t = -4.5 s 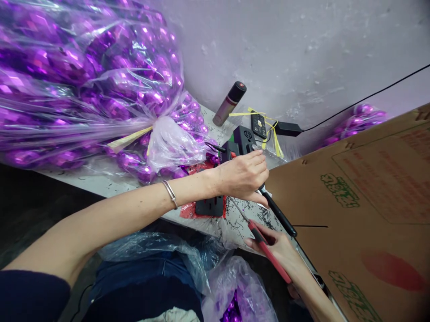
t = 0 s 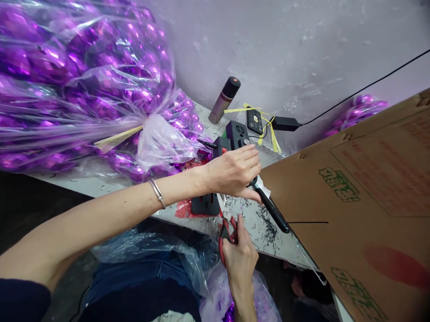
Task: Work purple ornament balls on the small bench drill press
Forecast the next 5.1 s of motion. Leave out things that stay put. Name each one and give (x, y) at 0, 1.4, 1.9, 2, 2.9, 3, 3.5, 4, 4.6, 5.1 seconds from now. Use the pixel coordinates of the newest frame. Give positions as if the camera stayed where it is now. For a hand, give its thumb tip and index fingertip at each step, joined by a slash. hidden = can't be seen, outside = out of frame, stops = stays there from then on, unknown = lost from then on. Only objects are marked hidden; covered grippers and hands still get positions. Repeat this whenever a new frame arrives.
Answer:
red and black scissors: (226, 226) (228, 225) (230, 232) (230, 227) (229, 228) (227, 224) (226, 225) (227, 225) (235, 227) (233, 229)
right hand: (232, 239)/(240, 216) (234, 240)/(242, 218) (237, 243)/(242, 218) (236, 243)/(242, 218) (230, 236)/(238, 216) (228, 233)/(236, 216) (220, 229)/(233, 217) (219, 231)/(231, 219) (228, 229)/(236, 224) (226, 237)/(238, 221)

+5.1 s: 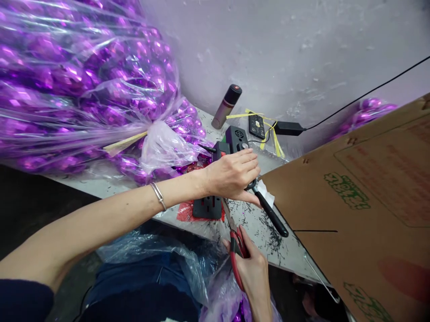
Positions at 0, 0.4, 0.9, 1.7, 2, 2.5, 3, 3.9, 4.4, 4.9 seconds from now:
red and black scissors: (234, 234) (233, 234) (230, 228) (228, 230) (228, 229) (229, 230) (228, 229) (227, 226) (229, 232) (228, 228)
right hand: (227, 242)/(239, 226) (225, 239)/(238, 223) (223, 234)/(237, 222) (232, 241)/(241, 222) (233, 243)/(241, 222) (233, 243)/(240, 223) (231, 241)/(239, 221) (226, 235)/(236, 221) (221, 234)/(233, 222) (220, 235)/(232, 222)

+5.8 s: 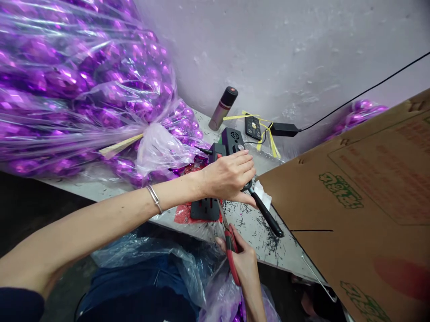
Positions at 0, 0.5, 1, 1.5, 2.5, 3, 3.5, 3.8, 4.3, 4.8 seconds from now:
red and black scissors: (228, 233) (229, 236) (242, 250) (227, 243) (215, 231) (212, 231) (216, 240) (216, 240) (218, 225) (216, 219)
left hand: (258, 207)/(251, 173) (260, 208)/(252, 173) (262, 208)/(252, 175) (262, 209)/(250, 176) (256, 202)/(252, 172) (249, 193)/(254, 171) (247, 189)/(253, 170) (246, 189)/(257, 173) (248, 191)/(258, 172) (248, 192)/(258, 173)
right hand: (217, 238)/(227, 224) (217, 238)/(226, 225) (228, 252)/(241, 240) (219, 246)/(237, 235) (213, 236)/(226, 228) (212, 248)/(224, 228) (212, 247)/(199, 231) (227, 249)/(195, 239) (231, 227)/(198, 227) (228, 222)/(197, 222)

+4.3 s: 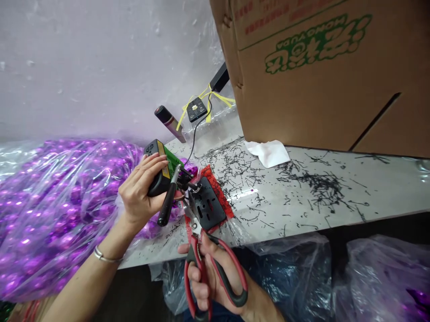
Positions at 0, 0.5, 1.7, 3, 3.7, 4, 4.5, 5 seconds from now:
right hand: (206, 229)/(180, 249) (200, 227)/(180, 245) (200, 232)/(178, 252) (201, 231)/(177, 250) (201, 228)/(176, 247) (199, 229)/(173, 249) (199, 238)/(173, 258) (201, 242)/(177, 264)

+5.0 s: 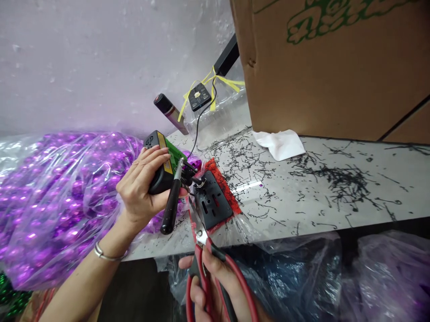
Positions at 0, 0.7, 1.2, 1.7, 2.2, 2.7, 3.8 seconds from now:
right hand: (208, 242)/(183, 263) (204, 245)/(182, 263) (203, 243)/(179, 262) (204, 244)/(182, 260) (203, 243)/(181, 257) (200, 248)/(181, 259) (194, 247)/(186, 271)

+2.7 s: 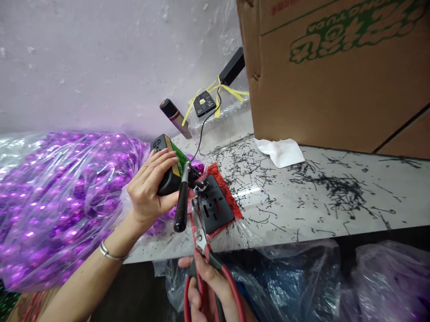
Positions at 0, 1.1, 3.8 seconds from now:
red and black scissors: (202, 245) (204, 249) (203, 265)
right hand: (203, 250)/(183, 262) (197, 249)/(187, 274) (189, 282)/(186, 274)

